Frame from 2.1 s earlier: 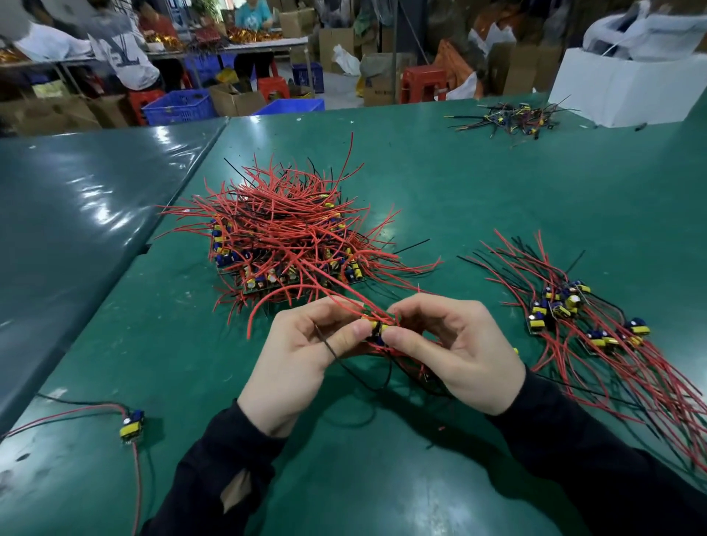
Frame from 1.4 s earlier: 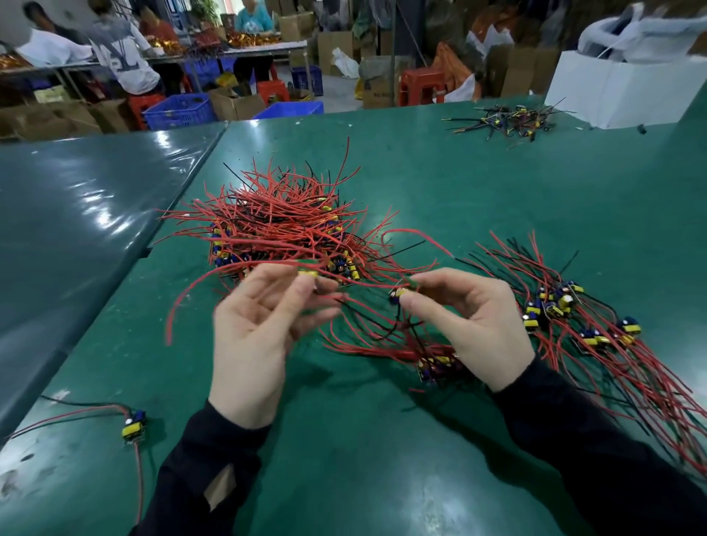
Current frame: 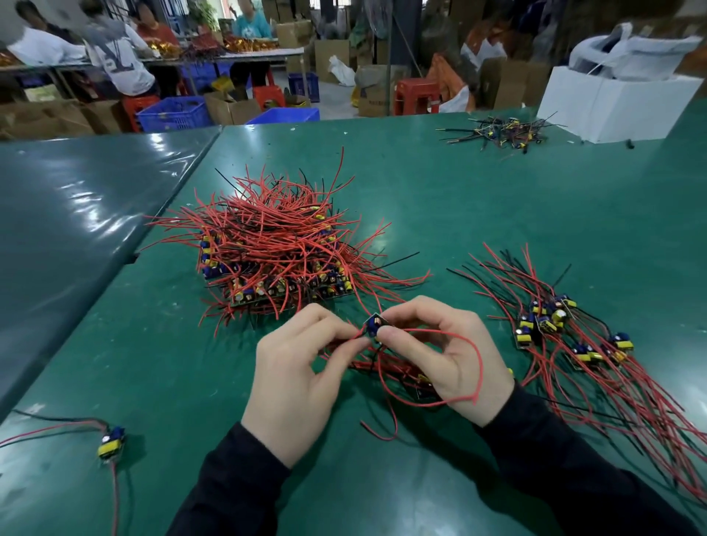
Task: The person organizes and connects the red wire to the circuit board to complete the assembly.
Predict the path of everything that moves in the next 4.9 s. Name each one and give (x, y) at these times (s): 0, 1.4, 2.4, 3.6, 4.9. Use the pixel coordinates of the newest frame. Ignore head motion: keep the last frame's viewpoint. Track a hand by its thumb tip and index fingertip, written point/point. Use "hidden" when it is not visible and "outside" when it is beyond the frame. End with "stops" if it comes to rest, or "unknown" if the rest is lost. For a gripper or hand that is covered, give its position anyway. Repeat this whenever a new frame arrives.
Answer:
small blue-yellow circuit board with red and black wires: (373, 326) (403, 335) (382, 364) (376, 385) (368, 436)
left hand: (365, 333)/(359, 338) (276, 295)/(357, 287) (361, 342)/(356, 343) (338, 321)/(343, 316) (279, 295)/(287, 317)
right hand: (380, 331)/(376, 326) (385, 336)/(388, 350) (359, 365)/(362, 380) (349, 383)/(366, 396) (330, 429)/(348, 437)

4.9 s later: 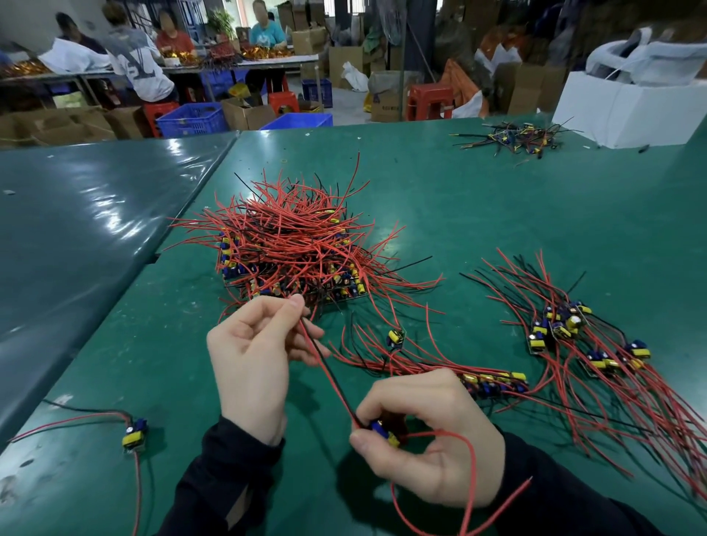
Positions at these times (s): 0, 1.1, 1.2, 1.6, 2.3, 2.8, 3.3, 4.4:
small blue-yellow circuit board with red and black wires: (383, 432) (392, 383) (391, 384) (387, 401) (385, 423) (392, 363) (379, 383) (379, 338)
left hand: (298, 295)/(306, 316) (373, 337)/(385, 349) (371, 336)/(390, 350) (351, 323)/(372, 337) (305, 296)/(318, 287) (389, 346)/(400, 329) (361, 311)/(371, 328) (400, 348)/(389, 341)
right hand: (347, 424)/(364, 432) (366, 379)/(380, 388) (365, 378)/(382, 388) (362, 395)/(379, 401) (355, 416)/(368, 427) (364, 372)/(368, 370) (352, 395)/(362, 391) (377, 367)/(393, 344)

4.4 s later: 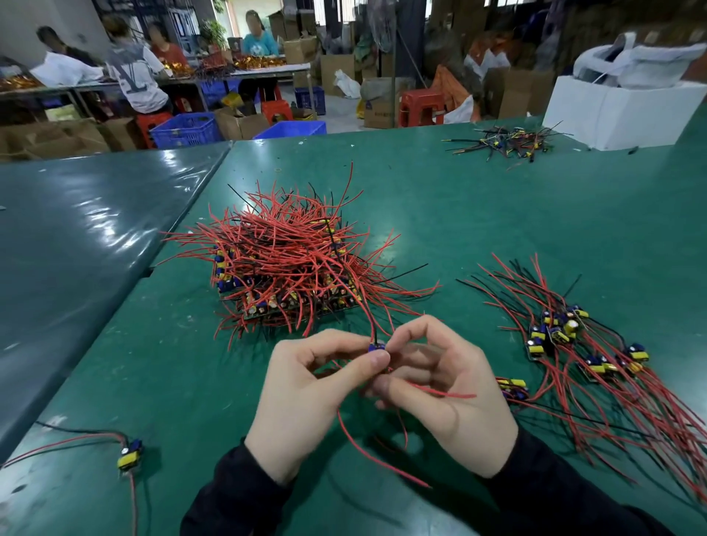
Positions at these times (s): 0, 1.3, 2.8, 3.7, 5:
small blue-yellow circuit board with red and black wires: (377, 351) (362, 334) (359, 337) (402, 331) (415, 321)
left hand: (399, 361)/(387, 354) (376, 347)/(375, 340) (360, 342)/(368, 341) (397, 356)/(401, 366) (404, 387)/(409, 397)
right hand: (376, 382)/(391, 358) (369, 376)/(341, 377) (393, 362)/(366, 342) (413, 333)/(397, 316) (399, 340)/(408, 307)

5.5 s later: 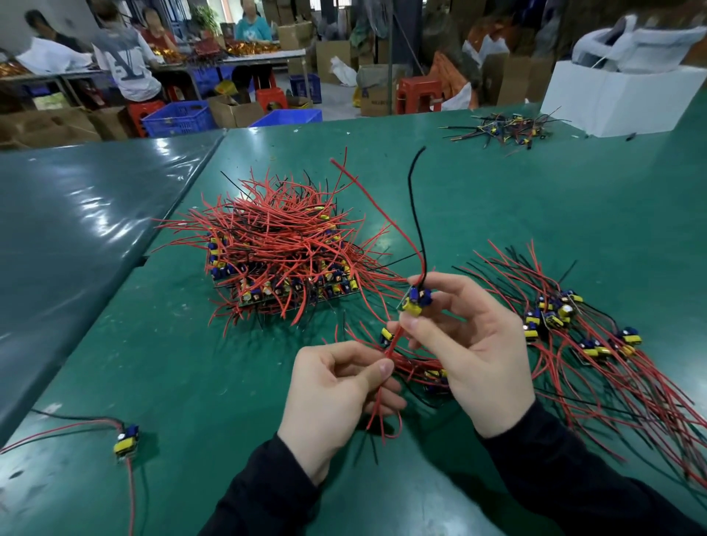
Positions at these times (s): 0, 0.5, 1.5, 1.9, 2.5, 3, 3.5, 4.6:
small blue-yellow circuit board with red and black wires: (415, 301) (457, 274) (449, 280) (415, 305) (440, 287) (470, 271) (559, 294) (559, 297)
small blue-yellow circuit board with red and black wires: (388, 336) (388, 336) (388, 336) (388, 336) (388, 336) (388, 336) (388, 337) (409, 281)
left hand: (389, 364)/(392, 372) (391, 372)/(397, 377) (406, 348)/(388, 377) (404, 349)/(409, 373) (411, 372)/(410, 387) (419, 392)/(429, 396) (381, 331)/(371, 362) (347, 303)/(365, 299)
right hand: (399, 315)/(410, 282) (430, 290)/(448, 260) (424, 295)/(439, 265) (396, 324)/(406, 293) (420, 303)/(436, 275) (451, 277)/(471, 252) (564, 315)/(554, 294) (419, 280)/(405, 280)

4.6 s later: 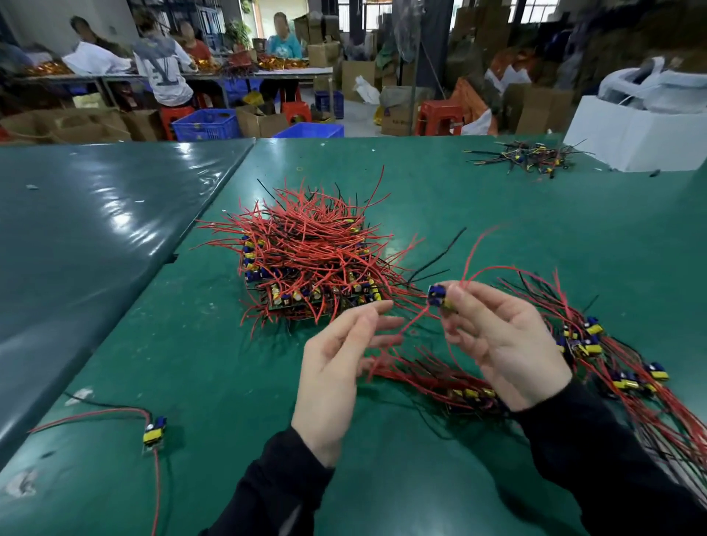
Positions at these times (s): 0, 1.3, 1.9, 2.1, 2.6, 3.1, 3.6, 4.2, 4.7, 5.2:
small blue-yellow circuit board with red and black wires: (440, 296) (415, 321) (421, 305) (384, 334) (393, 348) (405, 367) (397, 369) (399, 382) (407, 391) (404, 410)
left hand: (382, 313)/(397, 310) (379, 316)/(392, 334) (426, 332)/(419, 318) (383, 321)/(400, 320) (395, 331)/(398, 355) (394, 357)/(403, 337) (393, 339)/(397, 338) (390, 346)/(395, 336) (387, 337)/(391, 351) (346, 312)/(347, 328)
right hand: (453, 296)/(439, 295) (415, 320)/(414, 320) (434, 319)/(438, 312) (389, 351)/(409, 340) (414, 326)/(395, 335) (389, 374)/(393, 397) (376, 381)/(385, 394) (386, 365)/(380, 367) (381, 363)/(387, 382) (375, 387)/(387, 404)

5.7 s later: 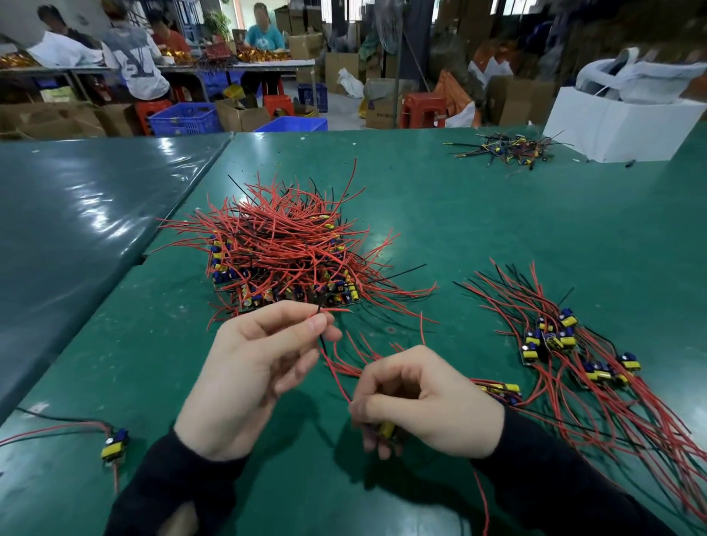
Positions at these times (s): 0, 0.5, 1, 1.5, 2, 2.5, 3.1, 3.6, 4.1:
small blue-yellow circuit board with red and black wires: (389, 429) (408, 447) (376, 443) (376, 439) (385, 380) (377, 410) (379, 410) (378, 413) (387, 438)
left hand: (326, 328)/(331, 323) (315, 315)/(339, 310) (297, 302)/(297, 293) (251, 291)/(258, 295) (361, 342)/(368, 323) (326, 328)/(335, 322) (355, 350)/(357, 357) (306, 312)/(324, 311) (296, 301)/(316, 308)
right hand: (346, 408)/(360, 423) (362, 418)/(378, 435) (334, 407)/(345, 423) (333, 405)/(344, 421) (363, 350)/(365, 368) (345, 380)/(357, 398) (347, 382)/(360, 402) (347, 382)/(359, 400) (340, 409)/(359, 422)

